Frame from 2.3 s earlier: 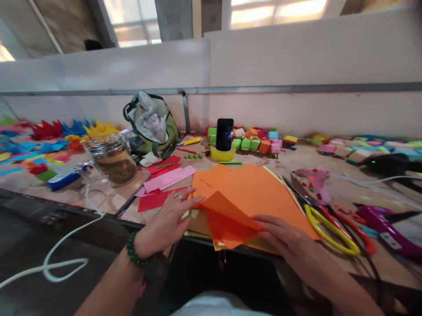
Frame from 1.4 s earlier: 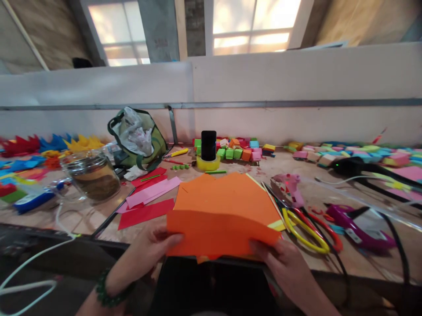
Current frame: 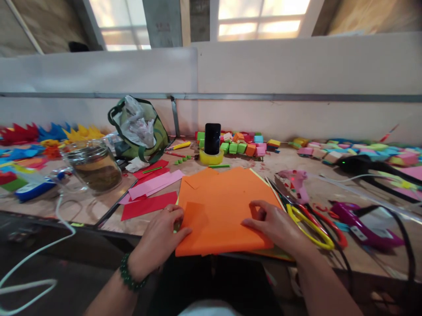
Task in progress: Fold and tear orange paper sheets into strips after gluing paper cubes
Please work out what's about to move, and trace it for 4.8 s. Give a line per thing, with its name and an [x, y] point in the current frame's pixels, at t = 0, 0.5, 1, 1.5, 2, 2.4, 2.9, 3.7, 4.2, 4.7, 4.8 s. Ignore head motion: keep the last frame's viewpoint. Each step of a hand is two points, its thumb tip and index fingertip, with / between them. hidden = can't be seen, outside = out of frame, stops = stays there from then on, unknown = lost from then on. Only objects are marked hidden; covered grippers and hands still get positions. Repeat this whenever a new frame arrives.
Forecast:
orange paper sheet: [222, 228] [221, 238] [222, 246] [232, 291] [223, 233] [223, 246] [226, 251] [235, 252] [238, 256] [229, 258] [232, 257]
left hand: [188, 227]/[183, 227] [187, 240]/[178, 245] [186, 255]/[182, 265] [179, 308]/outside [172, 245]/[168, 234] [182, 249]/[186, 226] [188, 224]/[190, 215] [191, 220]/[185, 220] [188, 223]/[180, 230] stops
right hand: [243, 217]/[249, 205] [247, 232]/[251, 211] [256, 233]/[258, 219] [267, 259]/[263, 216] unknown

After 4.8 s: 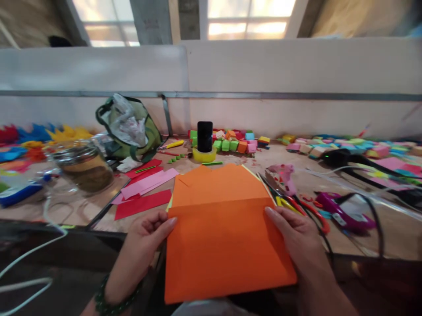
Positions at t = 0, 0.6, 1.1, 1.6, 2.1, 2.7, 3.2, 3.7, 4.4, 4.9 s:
orange paper sheet: [224, 247] [224, 236] [224, 237] [215, 241] [221, 234] [217, 223] [221, 197] [218, 195] [220, 198] [218, 201]
left hand: [180, 219]/[173, 226] [178, 209]/[171, 219] [176, 209]/[168, 217] [175, 213]/[162, 221] [173, 209]/[163, 216] [177, 198]/[168, 207] [195, 181]/[191, 185] [195, 183]/[192, 186] [210, 190]/[214, 193] [220, 202]/[224, 200]
right hand: [263, 210]/[260, 217] [255, 205]/[255, 208] [255, 205]/[258, 208] [255, 205]/[256, 211] [253, 202]/[255, 204] [252, 195]/[254, 197] [248, 180]/[249, 186] [244, 188]/[246, 193] [243, 192]/[247, 192] [238, 194]/[230, 189]

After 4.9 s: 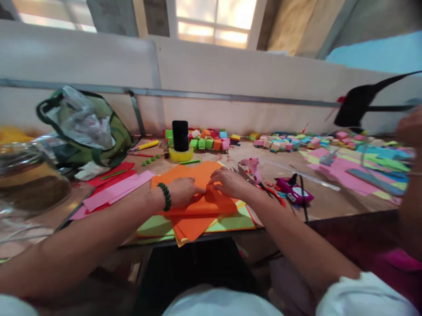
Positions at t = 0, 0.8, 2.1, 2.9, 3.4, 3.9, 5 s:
orange paper sheet: [196, 197] [196, 198] [196, 202] [193, 201] [196, 202] [193, 202] [194, 218]
left hand: [199, 198]/[202, 195] [201, 215]/[204, 195] [197, 241]/[197, 220] [164, 240]/[171, 222] [159, 224]/[160, 220] [170, 218]/[171, 213] [168, 206]/[164, 204]
right hand: [215, 188]/[208, 185] [211, 216]/[202, 224] [233, 218]/[224, 226] [244, 221]/[231, 224] [235, 203]/[230, 203] [217, 194]/[222, 192] [232, 189]/[226, 192]

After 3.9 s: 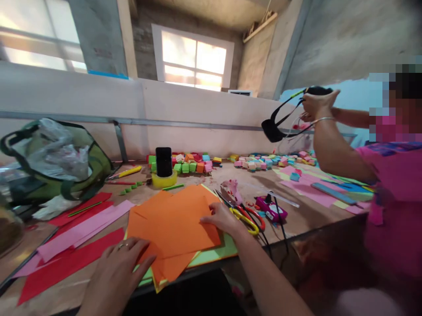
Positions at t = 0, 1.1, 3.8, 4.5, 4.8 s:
orange paper sheet: [177, 230] [177, 249] [175, 250] [181, 248] [179, 249]
left hand: [151, 252]/[153, 246] [148, 238]/[144, 236] [146, 235]/[140, 234] [142, 232]/[138, 234] [143, 234]/[137, 236]
right hand: [201, 218]/[206, 216] [212, 212]/[208, 215] [210, 215]/[209, 220] stops

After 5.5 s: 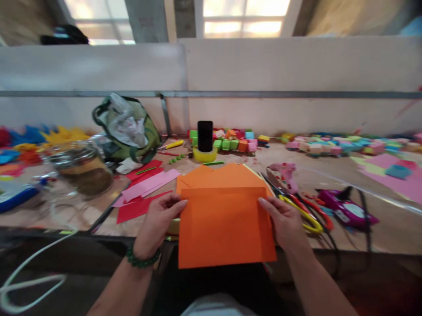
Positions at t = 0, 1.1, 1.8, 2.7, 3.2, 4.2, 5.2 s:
orange paper sheet: [224, 226] [222, 197] [218, 196] [214, 195] [218, 195] [222, 198] [223, 199]
left hand: [189, 202]/[182, 203] [196, 179]/[190, 180] [193, 180]/[195, 175] [204, 200]/[211, 186] [200, 197]/[210, 188] [215, 197]/[218, 184] [214, 196]/[218, 184]
right hand: [257, 201]/[257, 201] [254, 177]/[253, 176] [241, 185]/[241, 174] [216, 205]/[205, 209] [194, 210]/[182, 212] [214, 209]/[217, 202] [259, 221]/[253, 228]

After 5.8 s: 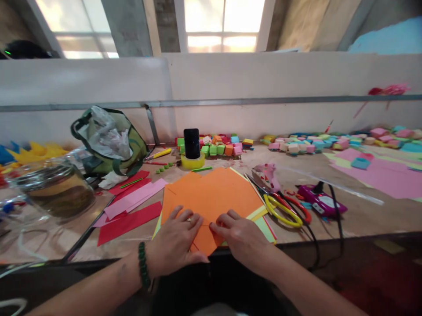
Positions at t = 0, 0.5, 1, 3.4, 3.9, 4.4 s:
left hand: [211, 266]/[207, 224] [187, 248]/[183, 226] [184, 248]/[180, 225] unknown
right hand: [222, 234]/[211, 229] [231, 235]/[220, 234] [253, 236]/[238, 233] unknown

